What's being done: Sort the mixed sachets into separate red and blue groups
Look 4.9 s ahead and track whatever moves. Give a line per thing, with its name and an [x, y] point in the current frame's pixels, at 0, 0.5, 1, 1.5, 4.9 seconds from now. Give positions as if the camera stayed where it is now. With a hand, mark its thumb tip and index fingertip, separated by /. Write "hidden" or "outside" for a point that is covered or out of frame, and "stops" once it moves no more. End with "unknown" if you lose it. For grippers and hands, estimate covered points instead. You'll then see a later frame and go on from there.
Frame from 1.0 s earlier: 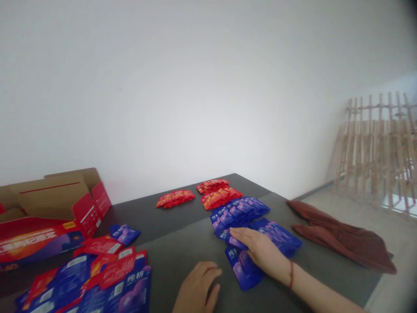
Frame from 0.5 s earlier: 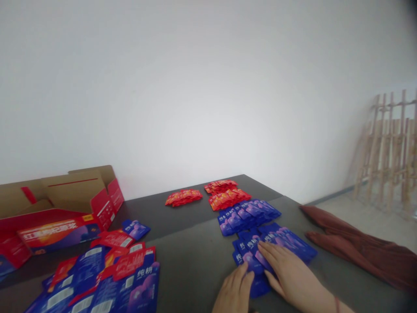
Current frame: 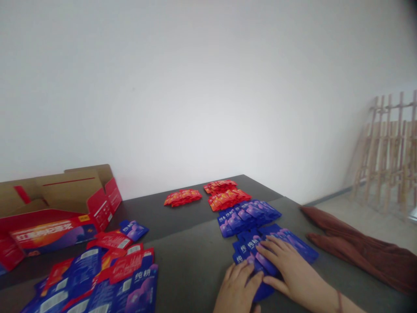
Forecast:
blue sachet: [251, 273] [252, 273] [240, 282] [235, 284] [235, 284]
blue sachet: [139, 291] [139, 291] [139, 291] outside [164, 251]
left hand: outside/[265, 275] [265, 311]/[263, 273] [215, 256]/[218, 236] [151, 235]/[154, 224] unknown
right hand: [266, 282]/[256, 249] [265, 280]/[258, 248] [237, 291]/[228, 258] outside/[135, 288] [169, 265]/[160, 253]

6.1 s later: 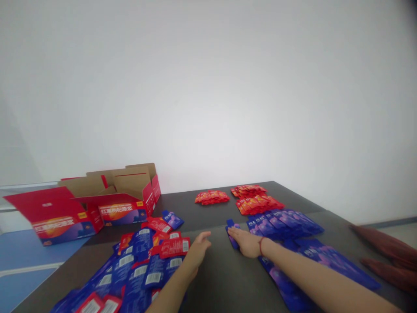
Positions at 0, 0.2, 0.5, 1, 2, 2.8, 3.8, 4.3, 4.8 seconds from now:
red sachet: [172, 248] [172, 248] [176, 247] [200, 247] [197, 250] [215, 226] [209, 201] stops
left hand: [209, 244]/[210, 235] [197, 250]/[201, 240] [183, 254]/[187, 250] [202, 249]/[199, 253] [198, 230]/[199, 243] [193, 240]/[195, 243] unknown
right hand: [242, 252]/[227, 233] [245, 256]/[228, 234] [239, 254]/[221, 232] [203, 244]/[200, 248] [206, 263]/[194, 241] [218, 227]/[216, 226] [212, 199]/[214, 197] [202, 203]/[204, 202] [176, 223]/[174, 222]

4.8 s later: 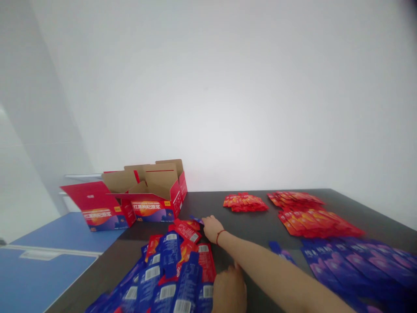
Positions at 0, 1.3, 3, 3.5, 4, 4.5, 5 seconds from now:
blue sachet: [199, 222] [273, 271] [285, 285] stops
blue sachet: [188, 287] [188, 287] [188, 287] [191, 291] [225, 269] [242, 280] [251, 268]
left hand: [234, 279]/[238, 272] [251, 277]/[247, 250] [210, 239]/[214, 244] [206, 238]/[209, 242] unknown
right hand: [205, 229]/[202, 226] [276, 275]/[262, 260] [216, 287]/[213, 268] unknown

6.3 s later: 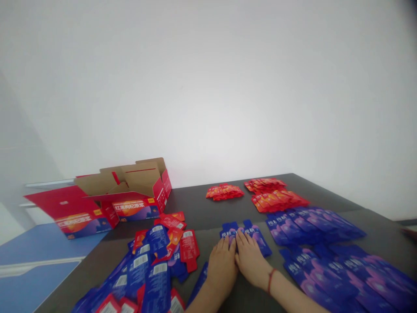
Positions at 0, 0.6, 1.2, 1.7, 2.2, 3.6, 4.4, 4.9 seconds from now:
blue sachet: [199, 283] [207, 298] [214, 226] [209, 234] [213, 245] [215, 250] stops
red sachet: [189, 249] [189, 249] [189, 249] [189, 249] [189, 249] [205, 235] [234, 199] [238, 203]
left hand: [235, 257]/[236, 239] [214, 291]/[215, 257] [212, 236]/[214, 233] [198, 239]/[204, 223] [206, 246]/[210, 236] [199, 223]/[199, 234] [215, 203]/[213, 205] [194, 218]/[187, 216]
right hand: [238, 253]/[236, 235] [214, 245]/[212, 235] [219, 214]/[218, 219] [216, 235]/[208, 230] [214, 242]/[211, 236] [208, 220]/[207, 227] [238, 203]/[234, 199] [233, 207]/[238, 206]

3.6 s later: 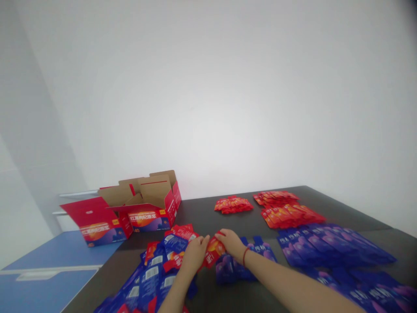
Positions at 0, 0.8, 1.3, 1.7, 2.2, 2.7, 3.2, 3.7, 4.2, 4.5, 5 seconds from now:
red sachet: [214, 250] [242, 213] [248, 218] [252, 219] [253, 219] [253, 219] [255, 223] stops
red sachet: [184, 233] [184, 233] [184, 233] [181, 231] [180, 232] [180, 231] [183, 231] [185, 232] [185, 225] [199, 233] [216, 231]
left hand: [208, 237]/[208, 249] [224, 217]/[222, 219] [203, 231]/[196, 229] [201, 238]/[195, 232] [199, 232]/[186, 225] [193, 231]/[189, 230] [184, 228]/[184, 228] [179, 236]/[182, 237] [191, 217]/[193, 222] [197, 226]/[198, 223] [204, 228]/[204, 227]
right hand: [217, 235]/[216, 241] [247, 217]/[244, 213] [243, 221]/[248, 221] [247, 229]/[247, 223] [247, 228]/[248, 222] [245, 227]/[246, 222] [209, 230]/[208, 231] unknown

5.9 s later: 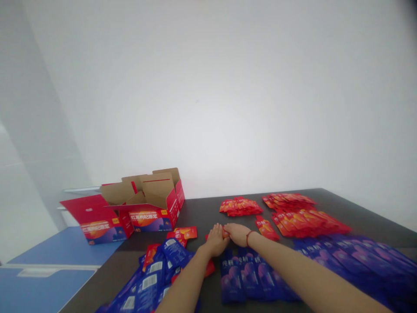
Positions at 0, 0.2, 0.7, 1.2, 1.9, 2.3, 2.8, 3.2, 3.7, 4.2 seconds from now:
red sachet: [220, 234] [219, 234] [222, 234] [234, 224] [254, 230] [255, 230] [251, 226] [256, 229] stops
red sachet: [184, 233] [184, 233] [184, 233] [184, 233] [184, 233] [184, 233] [176, 234] [193, 230] [216, 232] [222, 231]
left hand: [228, 238]/[220, 227] [224, 244]/[215, 230] [233, 247]/[228, 231] [229, 226]/[232, 225] [250, 239]/[252, 227] [257, 241]/[258, 232] [200, 236]/[194, 226] [195, 227]/[197, 231] [213, 221]/[213, 229] [220, 224]/[216, 234]

